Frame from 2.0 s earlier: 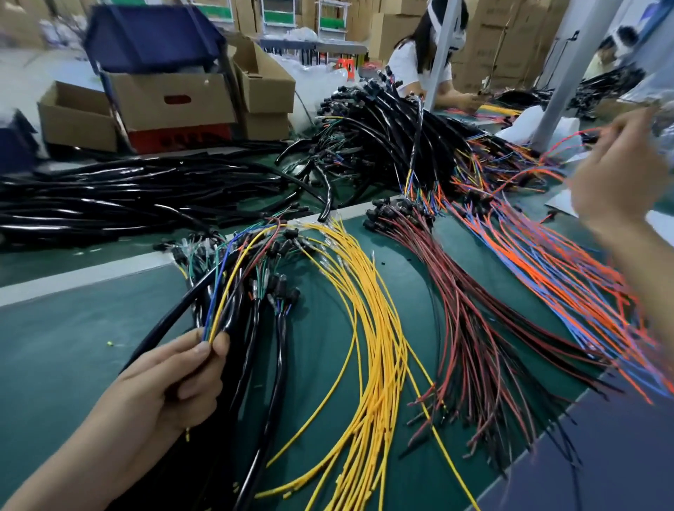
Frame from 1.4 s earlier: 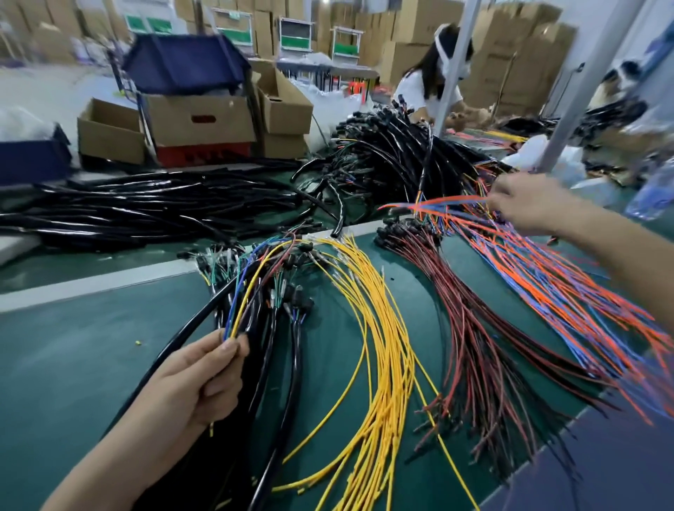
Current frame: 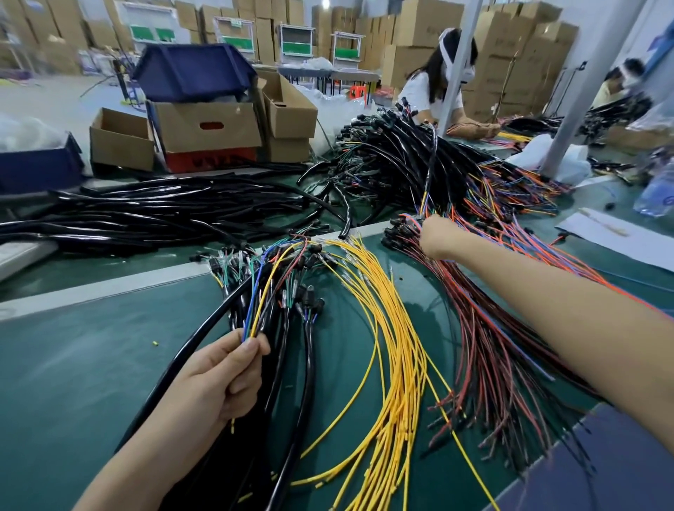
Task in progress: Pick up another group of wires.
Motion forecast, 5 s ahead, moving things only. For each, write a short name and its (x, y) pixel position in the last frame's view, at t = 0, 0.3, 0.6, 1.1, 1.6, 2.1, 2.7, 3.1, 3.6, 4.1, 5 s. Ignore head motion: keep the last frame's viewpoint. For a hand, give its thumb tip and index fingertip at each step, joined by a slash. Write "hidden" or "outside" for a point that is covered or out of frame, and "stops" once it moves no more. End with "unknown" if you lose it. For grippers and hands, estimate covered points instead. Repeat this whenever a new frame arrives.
bunch of blue, yellow and brown wires: (258, 295) (257, 296) (258, 293) (257, 294) (257, 293) (254, 296) (254, 294) (259, 298) (236, 325) (250, 330) (281, 334)
orange and blue wire pair: (463, 290) (456, 260) (455, 209) (459, 105) (444, 116) (313, 168) (295, 220) (309, 245) (335, 273) (353, 292) (364, 329)
left hand: (257, 346)/(270, 356) (256, 345)/(269, 356) (256, 346)/(270, 356) (255, 345)/(269, 355) (257, 346)/(273, 354) (256, 343)/(268, 352) (257, 350)/(282, 326) (258, 353)/(285, 330) (203, 327)/(222, 330) (204, 332)/(212, 329) (231, 344)/(238, 341)
right hand: (431, 236)/(430, 240) (439, 212)/(440, 212) (459, 156)/(450, 165) (459, 99)/(456, 107) (463, 68)/(452, 89) (340, 126)/(324, 132) (298, 205)/(292, 217) (324, 219)/(341, 272) (228, 316)/(239, 320) (253, 326)/(253, 328) (239, 347)/(234, 343)

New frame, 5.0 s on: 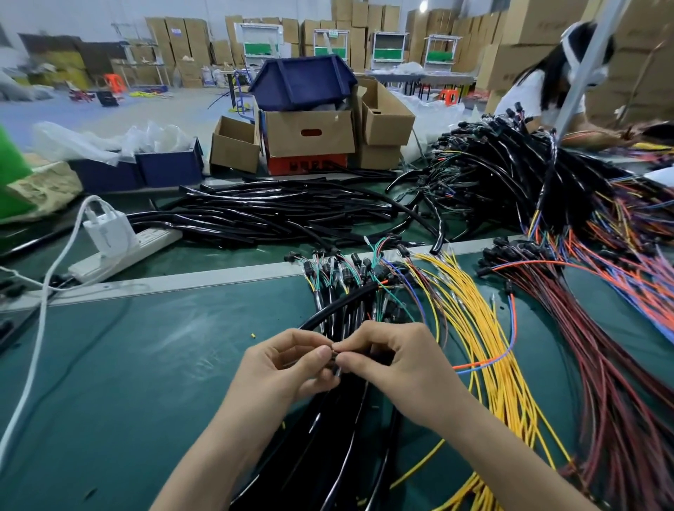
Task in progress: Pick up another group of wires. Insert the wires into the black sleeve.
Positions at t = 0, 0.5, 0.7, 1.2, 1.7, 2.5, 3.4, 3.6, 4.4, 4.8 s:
bunch of blue, yellow and brown wires: (379, 353) (389, 366) (401, 363) (430, 368) (434, 371) hidden (389, 361) (389, 362) (397, 367) (388, 372)
orange and blue wire pair: (474, 367) (494, 373) (494, 377) (494, 373) (497, 373) hidden (487, 385) (486, 384) (482, 379) (482, 378)
black sleeve: hidden hidden hidden hidden (312, 227) (207, 409) (179, 442) (174, 443) (171, 458) (168, 459)
left hand: (330, 355)/(336, 352) (333, 370)/(343, 358) (344, 372)/(356, 353) (311, 249)/(337, 241) (295, 220)/(305, 227) (312, 361)/(311, 342) (328, 368)/(333, 345) (330, 372)/(338, 349) (329, 382)/(339, 358) (335, 386)/(343, 363)
right hand: (336, 359)/(331, 354) (345, 363)/(347, 368) (346, 369)/(356, 367) (336, 380)/(345, 375) (339, 379)/(349, 378) unknown

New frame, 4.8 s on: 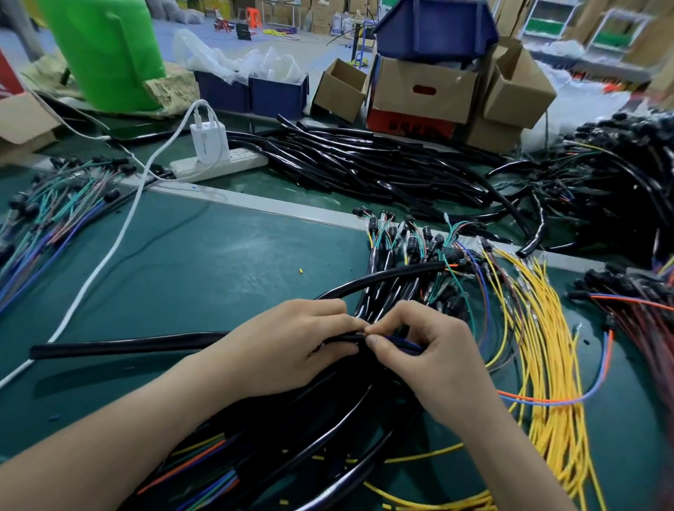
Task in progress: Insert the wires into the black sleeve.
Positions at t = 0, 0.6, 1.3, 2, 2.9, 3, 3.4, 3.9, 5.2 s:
bunch of blue, yellow and brown wires: (421, 351) (433, 360) (494, 321) (491, 323) (587, 48) (556, 98) (473, 259) (448, 317) (474, 337)
orange and blue wire pair: (532, 400) (514, 393) (573, 356) (556, 343) (603, 52) (570, 99) (480, 258) (448, 316) hidden
black sleeve: (195, 341) (206, 359) (217, 321) (265, 350) (255, 205) (206, 240) (171, 326) (202, 383) (237, 373)
left hand: (361, 343)/(376, 325) (368, 361)/(374, 356) (444, 309)/(427, 302) (473, 347)/(423, 316) (536, 26)/(502, 43) (490, 88)/(459, 102) (438, 252)/(422, 250) (416, 323)/(391, 318) (469, 328)/(438, 339)
right hand: (366, 341)/(370, 342) (363, 348)/(361, 329) (520, 299)/(450, 301) (548, 298)/(459, 312) outside/(605, 108) (623, 30)/(610, 152) (450, 273)/(459, 256) (438, 313)/(481, 306) (439, 372)/(433, 291)

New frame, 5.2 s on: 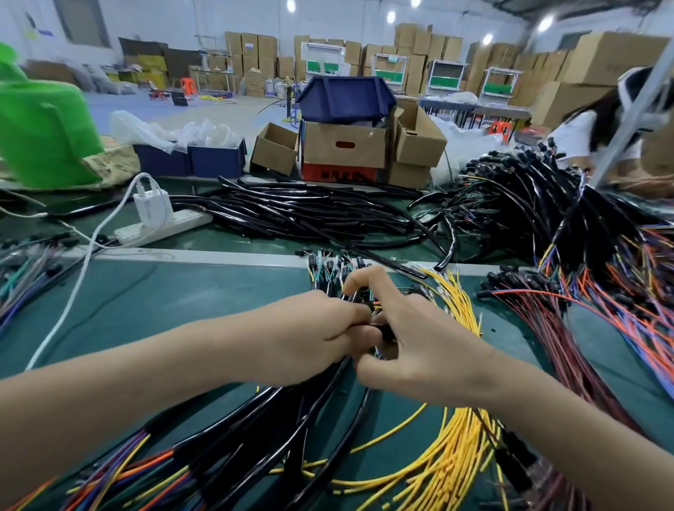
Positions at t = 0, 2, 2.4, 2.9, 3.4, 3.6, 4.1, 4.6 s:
black sleeve: (195, 400) (262, 392) (294, 379) hidden hidden hidden hidden hidden
bundle of black-sleeved wire harnesses: (284, 411) (273, 409) (304, 390) (316, 387) (319, 397) (327, 398) (311, 390) (278, 368)
left hand: (379, 327)/(362, 342) (195, 430)/(199, 451) (289, 395)/(272, 319) (294, 383)/(314, 333) (308, 398)/(315, 327) (340, 404)/(306, 323) (281, 399)/(303, 323) (270, 377)/(284, 326)
right hand: (355, 362)/(344, 302) (354, 326)/(336, 301) (326, 348)/(307, 328) (329, 319)/(340, 302) (288, 323)/(278, 320) (296, 318)/(282, 326) (332, 399)/(311, 326) (365, 294)/(354, 227)

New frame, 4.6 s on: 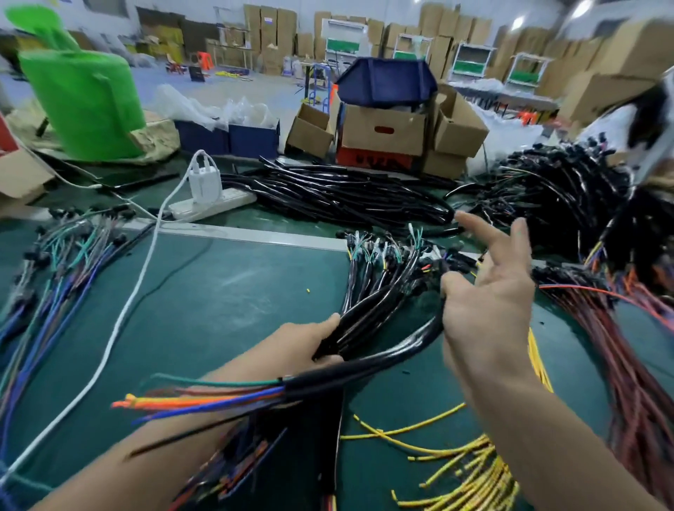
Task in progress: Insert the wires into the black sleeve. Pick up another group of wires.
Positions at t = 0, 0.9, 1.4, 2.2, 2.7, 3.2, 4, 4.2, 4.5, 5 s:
bundle of black-sleeved wire harnesses: (353, 342) (347, 351) (323, 343) (318, 338) (323, 338) (329, 333) stops
bunch of green, blue and brown wires: hidden hidden hidden outside outside (310, 294) (329, 275) (326, 282) (347, 230) (382, 278)
left hand: (340, 351)/(348, 304) (348, 387)/(355, 309) (306, 356)/(313, 299) outside (79, 162)/(115, 155) (380, 238)/(389, 239) (277, 317)/(299, 319) (239, 327)/(252, 344) (322, 324)/(317, 358) (363, 322)/(373, 345)
right hand: (445, 279)/(451, 213) (345, 292)/(366, 268) (340, 290)/(341, 257) (336, 291)/(343, 264) (345, 286)/(354, 257) (345, 255)/(326, 284) (401, 260)/(401, 263) (431, 246)/(423, 248) (430, 154)/(412, 163) (453, 414)/(444, 406)

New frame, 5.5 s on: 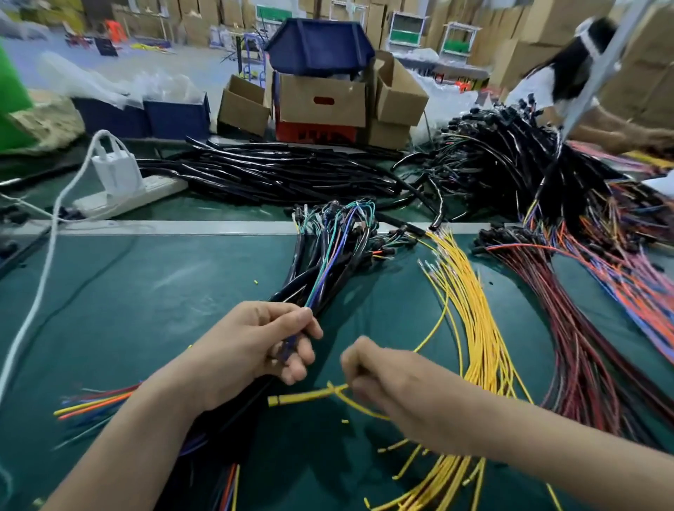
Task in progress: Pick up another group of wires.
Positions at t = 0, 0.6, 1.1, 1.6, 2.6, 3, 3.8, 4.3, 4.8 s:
bunch of green, blue and brown wires: (324, 269) (323, 274) (316, 302) (330, 278) (338, 266) (333, 268) (332, 271) (343, 264) (333, 271)
single yellow wire: (411, 353) (349, 279) (340, 281) (354, 267) (361, 260) (343, 264) (345, 264) (356, 260) (348, 257)
orange and blue wire pair: (569, 256) (569, 256) (569, 256) (573, 256) (488, 178) (386, 241) (382, 238) (379, 244) (369, 252)
left hand: (313, 314)/(322, 338) (309, 321)/(332, 335) (313, 335)/(332, 340) (312, 344)/(322, 359) (331, 332)/(332, 353) (317, 338)/(332, 353) (319, 339)/(338, 341) (325, 345)/(347, 337) (322, 336)/(328, 350)
right hand: (345, 384)/(347, 393) (312, 322)/(311, 318) (311, 321)/(307, 321) (493, 221)/(478, 219) (503, 135)/(502, 142) (389, 213)/(403, 206) (409, 196)/(418, 199) (405, 213)/(407, 215) (344, 263)/(344, 265)

